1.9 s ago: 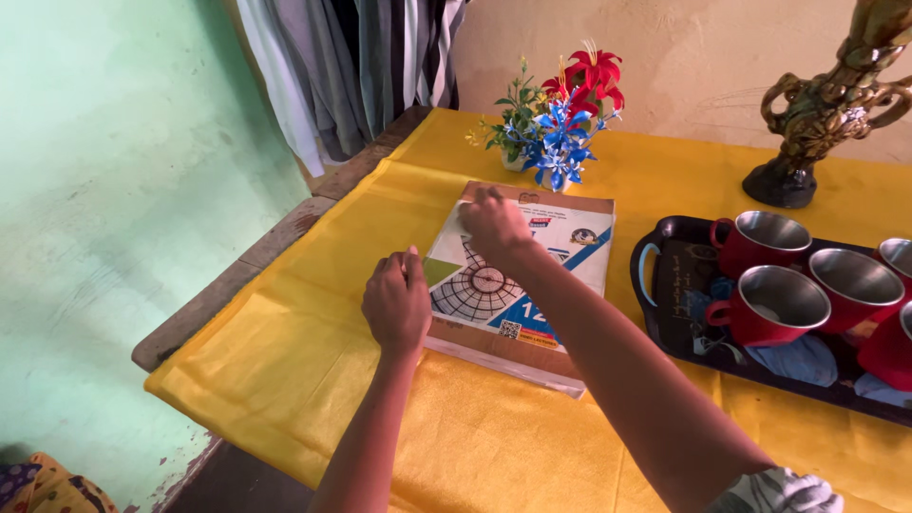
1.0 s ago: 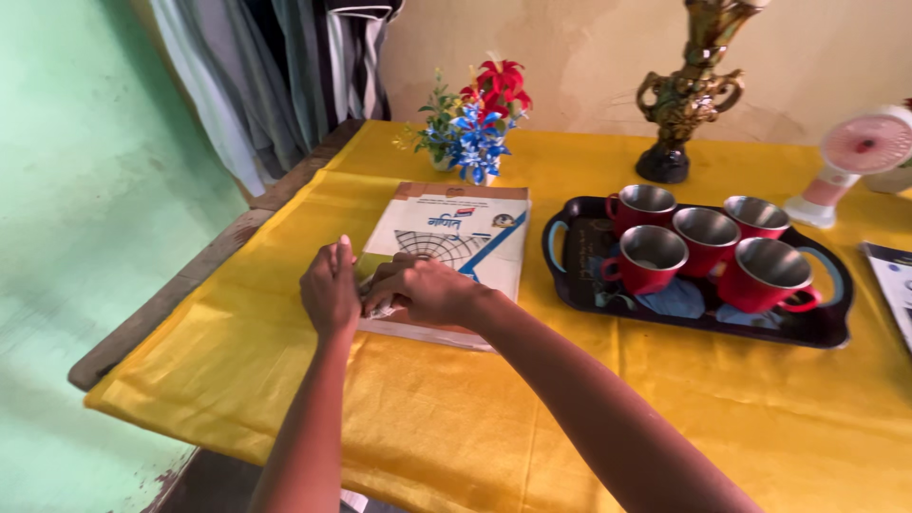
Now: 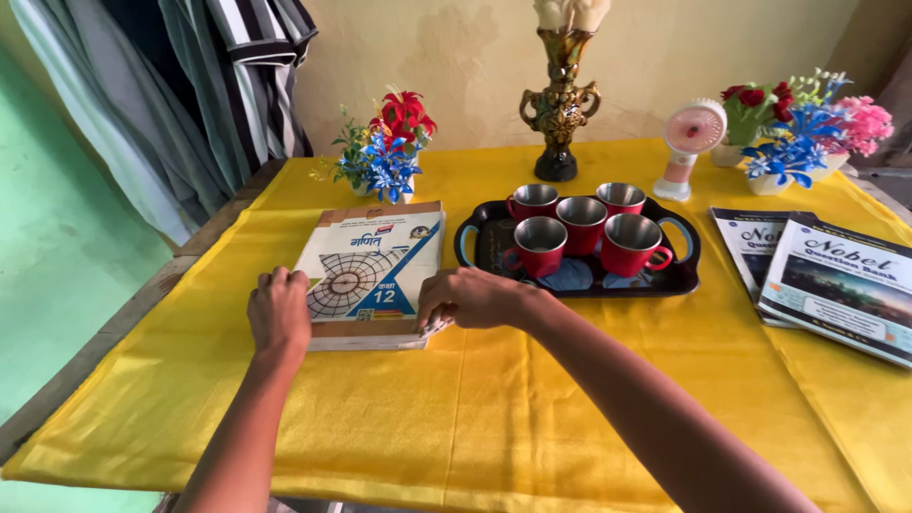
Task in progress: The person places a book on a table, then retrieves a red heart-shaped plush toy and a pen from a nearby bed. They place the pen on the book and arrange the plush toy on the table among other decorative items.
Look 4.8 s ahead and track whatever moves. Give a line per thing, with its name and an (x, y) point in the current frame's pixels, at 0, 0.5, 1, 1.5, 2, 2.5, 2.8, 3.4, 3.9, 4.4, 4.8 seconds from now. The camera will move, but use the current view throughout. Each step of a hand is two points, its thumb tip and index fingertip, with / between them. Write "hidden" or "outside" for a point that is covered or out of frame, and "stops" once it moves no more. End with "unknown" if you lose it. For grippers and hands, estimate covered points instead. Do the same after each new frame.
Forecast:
small crumpled grey cloth: (436, 322) (542, 306) (764, 318) outside outside outside outside outside outside outside hidden
left hand: (294, 293)/(302, 283) (454, 279)/(453, 275) (660, 313)/(663, 305) (812, 385)/(819, 370) (820, 391)/(825, 376) (785, 384)/(786, 366) (699, 362)/(697, 345) (539, 376)/(533, 355) (465, 487)/(443, 444) outside outside
right hand: (443, 311)/(419, 322) (550, 306)/(521, 301) (761, 332)/(734, 303) outside outside outside (794, 293)/(789, 291) (638, 334)/(634, 332) (586, 479)/(590, 466) outside outside

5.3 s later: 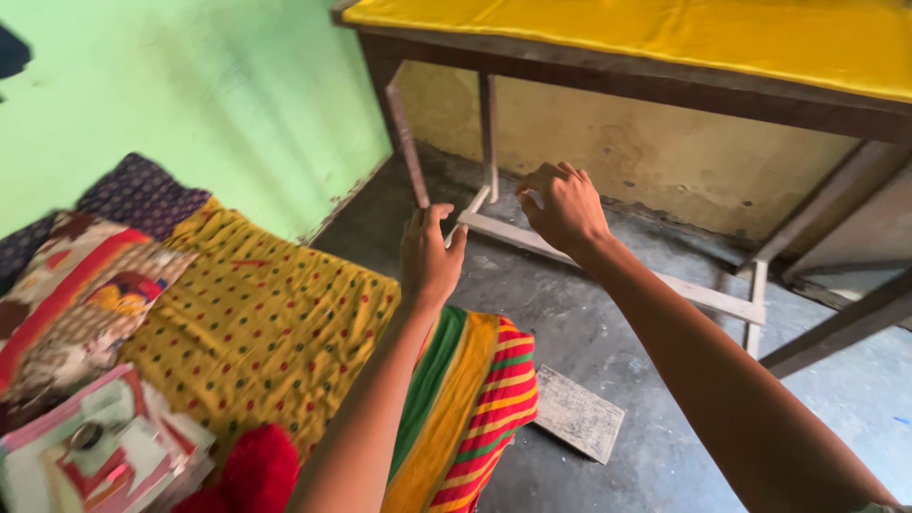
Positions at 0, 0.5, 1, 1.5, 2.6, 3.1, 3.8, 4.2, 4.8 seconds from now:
red heart-shaped plush toy: (254, 477) (254, 477) (254, 477) (254, 477) (284, 457) (310, 395) (416, 316) (422, 307) (359, 313)
left hand: (464, 228)/(450, 209) (352, 318)/(335, 305) (291, 440)/(273, 433) outside (302, 499)/outside (328, 422)/(331, 418) (415, 338)/(398, 326) (413, 329)/(395, 320) (357, 336)/(356, 334)
right hand: (525, 200)/(524, 196) (398, 270)/(397, 264) (334, 383)/(336, 374) (336, 450)/(340, 433) (320, 441)/(330, 423) (359, 397)/(362, 369) (463, 325)/(460, 305) (471, 291)/(471, 285) (414, 265)/(417, 263)

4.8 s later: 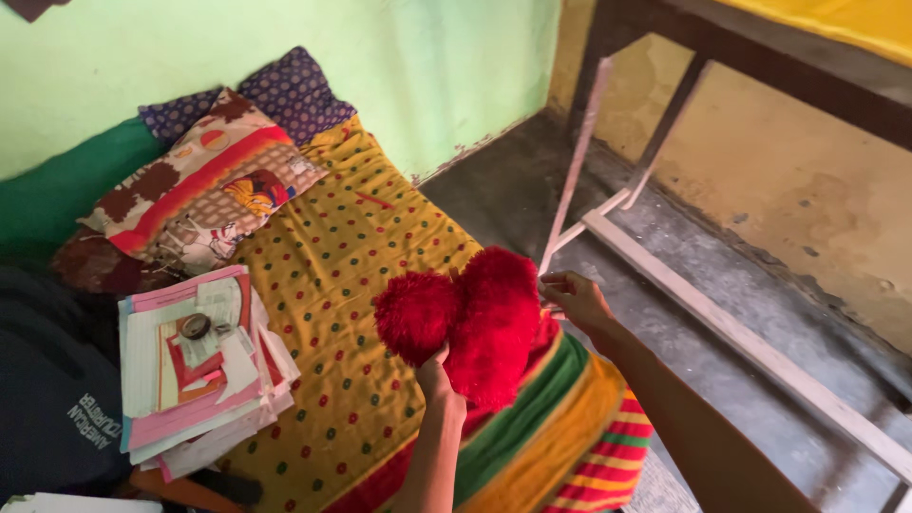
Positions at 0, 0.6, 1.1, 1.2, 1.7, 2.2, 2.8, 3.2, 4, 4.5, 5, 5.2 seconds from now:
red heart-shaped plush toy: (467, 325) (409, 285) (409, 283) (412, 286) (415, 285) (418, 291) (420, 298) (507, 240) (888, 138) outside outside outside
red pen: (375, 200) (375, 200) (375, 200) (375, 200) (375, 200) (401, 204) (500, 210) (598, 166) outside outside outside outside
left hand: (446, 338)/(443, 331) (403, 307)/(392, 308) (403, 302)/(375, 308) (407, 307)/(383, 310) (411, 302)/(398, 304) (408, 307)/(388, 309) (407, 317)/(397, 314) (483, 256)/(469, 243) (844, 144)/(805, 116) outside outside outside
right hand: (542, 287)/(542, 283) (439, 240)/(442, 236) (420, 215)/(422, 213) (416, 211)/(418, 208) (409, 213)/(416, 207) (414, 187)/(417, 186) (495, 187)/(490, 187) (596, 142)/(577, 154) outside outside outside outside

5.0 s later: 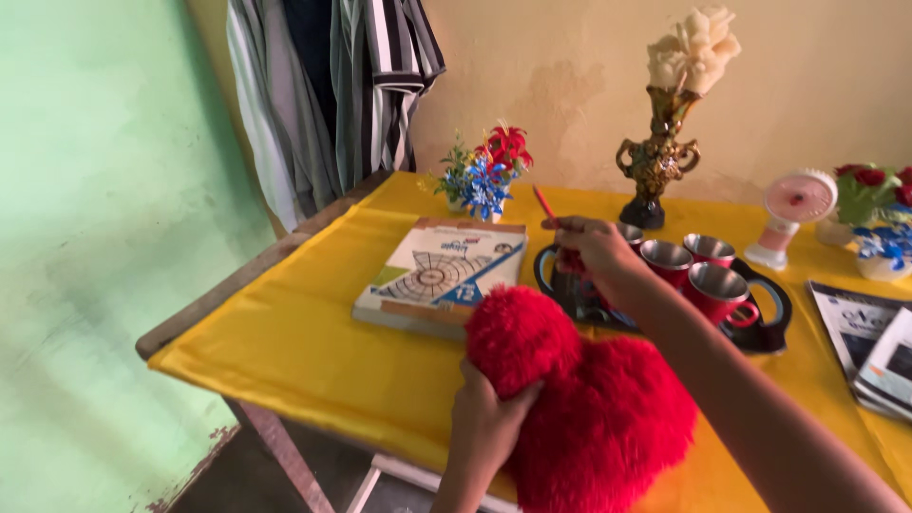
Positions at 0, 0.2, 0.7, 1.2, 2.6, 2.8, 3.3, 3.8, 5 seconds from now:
red heart-shaped plush toy: (584, 399) (585, 390) (583, 392) (586, 376) stops
red pen: (550, 217) (531, 218) (534, 234) (532, 232) (479, 244) (474, 248) (475, 253) (474, 251) (471, 240)
left hand: (542, 380)/(488, 353) (543, 371)/(492, 365) (536, 347)/(473, 314) (515, 254)/(499, 251) (463, 236)/(463, 235) (462, 242)/(460, 241) (464, 244)/(458, 241) (463, 244)/(455, 240) (558, 290)/(538, 277)
right hand: (560, 233)/(546, 230) (546, 238)/(533, 238) (548, 252)/(536, 245) (550, 251)/(538, 244) (504, 261)/(500, 255) (495, 268)/(494, 260) (491, 266)/(490, 262) (489, 268)/(493, 263) (618, 226)/(612, 224)

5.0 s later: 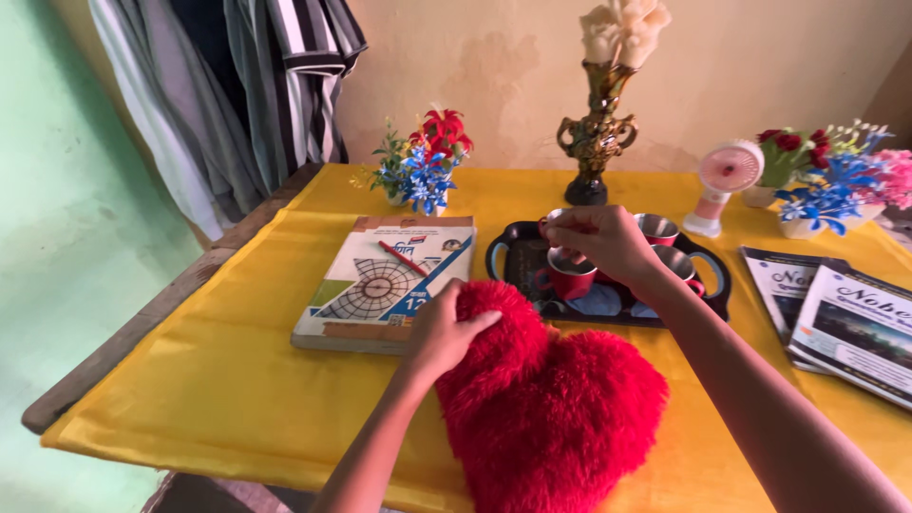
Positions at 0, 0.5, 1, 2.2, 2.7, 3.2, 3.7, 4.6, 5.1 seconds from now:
red heart-shaped plush toy: (544, 399) (554, 320) (686, 303) (807, 329) (819, 326) (721, 299) (543, 270) (514, 268) (773, 292)
small crumpled grey cloth: hidden hidden hidden outside outside outside (766, 145) (523, 231) outside
left hand: (498, 312)/(476, 297) (478, 252)/(457, 230) (598, 299)/(569, 246) (731, 320)/(693, 262) (741, 319)/(729, 284) (637, 308)/(624, 267) (467, 302)/(458, 263) (445, 273)/(445, 245) (735, 271)/(725, 241)
right hand: (556, 234)/(550, 230) (630, 262)/(612, 239) (786, 244)/(776, 200) outside outside (910, 276)/(871, 254) (751, 167)/(784, 130) (527, 267)/(518, 210) (905, 269)/outside

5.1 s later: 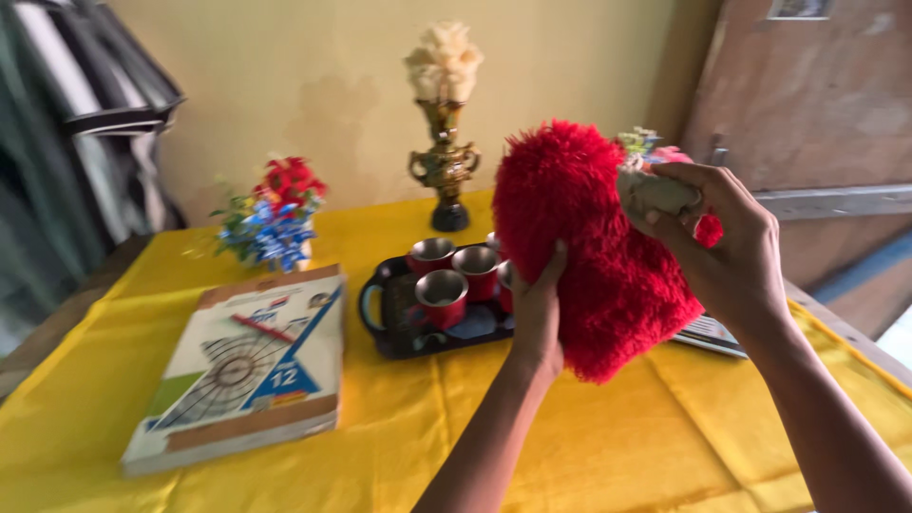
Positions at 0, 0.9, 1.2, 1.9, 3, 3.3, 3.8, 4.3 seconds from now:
red heart-shaped plush toy: (596, 256) (678, 225) (660, 203) (679, 226) (671, 241) (692, 241) (661, 229) (664, 233)
small crumpled grey cloth: (658, 197) (745, 242) (717, 289) (828, 209) (725, 211) (703, 164) (665, 283) (670, 267)
left hand: (561, 248)/(551, 224) (637, 219)/(609, 200) (612, 205)/(585, 190) (626, 212)/(606, 195) (635, 225)/(604, 208) (649, 219)/(636, 207) (598, 209)/(595, 200) (603, 213)/(599, 204)
right hand: (658, 221)/(661, 172) (741, 271)/(725, 237) (719, 293)/(685, 270) (814, 227)/(825, 191) (722, 233)/(710, 198) (705, 195)/(698, 146) (678, 285)/(643, 272) (692, 282)/(653, 261)

